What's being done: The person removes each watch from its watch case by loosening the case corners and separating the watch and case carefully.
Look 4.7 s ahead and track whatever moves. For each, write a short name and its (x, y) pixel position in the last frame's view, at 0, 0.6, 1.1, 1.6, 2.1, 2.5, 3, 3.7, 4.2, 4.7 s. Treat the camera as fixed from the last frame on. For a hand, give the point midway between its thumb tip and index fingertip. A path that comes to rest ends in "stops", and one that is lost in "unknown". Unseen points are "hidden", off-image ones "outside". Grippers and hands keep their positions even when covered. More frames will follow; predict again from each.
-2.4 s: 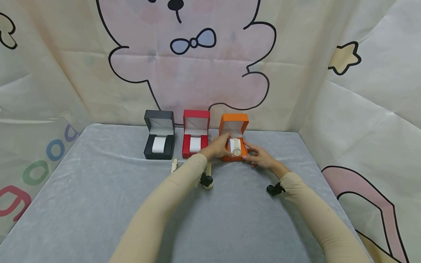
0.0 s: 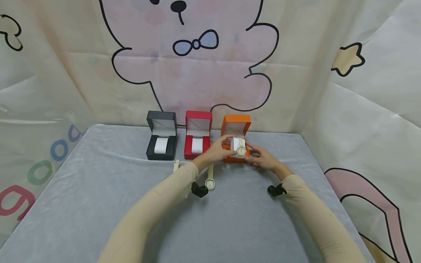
cream watch with round face: (241, 150) (239, 150) (237, 150) (233, 150) (230, 151) (228, 153) (225, 155) (217, 161) (215, 163) (216, 168)
white watch pillow: (237, 146) (235, 146) (232, 145) (228, 147) (225, 147) (223, 149) (220, 150) (213, 157) (211, 159) (212, 163)
left hand: (240, 144) (238, 144) (234, 143) (231, 145) (227, 146) (225, 147) (222, 149) (214, 156) (213, 159) (213, 162)
right hand: (249, 150) (249, 151) (250, 152) (251, 151) (250, 149) (246, 150) (239, 154) (229, 158) (221, 159) (214, 165)

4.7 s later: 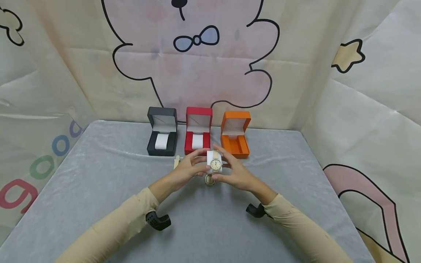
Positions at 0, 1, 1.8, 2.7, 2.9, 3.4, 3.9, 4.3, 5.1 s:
right hand: (214, 161) (210, 165) (209, 164) (212, 168) (212, 169) (213, 167) (212, 164) (212, 164) (211, 168)

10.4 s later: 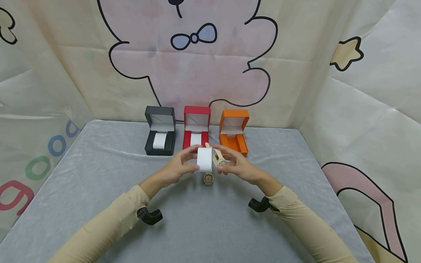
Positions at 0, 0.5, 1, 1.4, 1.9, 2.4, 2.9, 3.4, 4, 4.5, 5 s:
cream watch with round face: (221, 162) (223, 162) (225, 163) (229, 162) (231, 164) (235, 163) (240, 163) (246, 163) (250, 165) (253, 166) (261, 166)
white watch pillow: (205, 159) (202, 157) (202, 156) (204, 155) (204, 154) (206, 154) (211, 153) (218, 151) (224, 150) (228, 149) (231, 149)
left hand: (204, 156) (201, 154) (202, 153) (202, 152) (202, 152) (205, 151) (210, 150) (217, 148) (223, 147) (226, 147) (229, 147)
right hand: (217, 158) (220, 158) (222, 160) (226, 160) (228, 159) (233, 159) (240, 159) (245, 159) (250, 161) (254, 164) (260, 163)

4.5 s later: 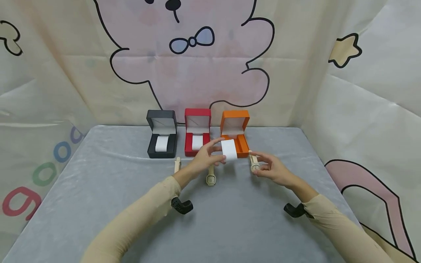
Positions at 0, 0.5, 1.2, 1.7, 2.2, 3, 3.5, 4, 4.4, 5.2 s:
cream watch with round face: (255, 166) (262, 166) (265, 165) (266, 165) (264, 167) (262, 172) stops
white watch pillow: (229, 150) (231, 149) (231, 147) (232, 145) (234, 143) stops
left hand: (227, 147) (229, 147) (230, 144) (232, 142) (234, 140) (236, 141) stops
right hand: (255, 163) (261, 163) (264, 162) (266, 163) (265, 165) (263, 168) (263, 168) (264, 165) stops

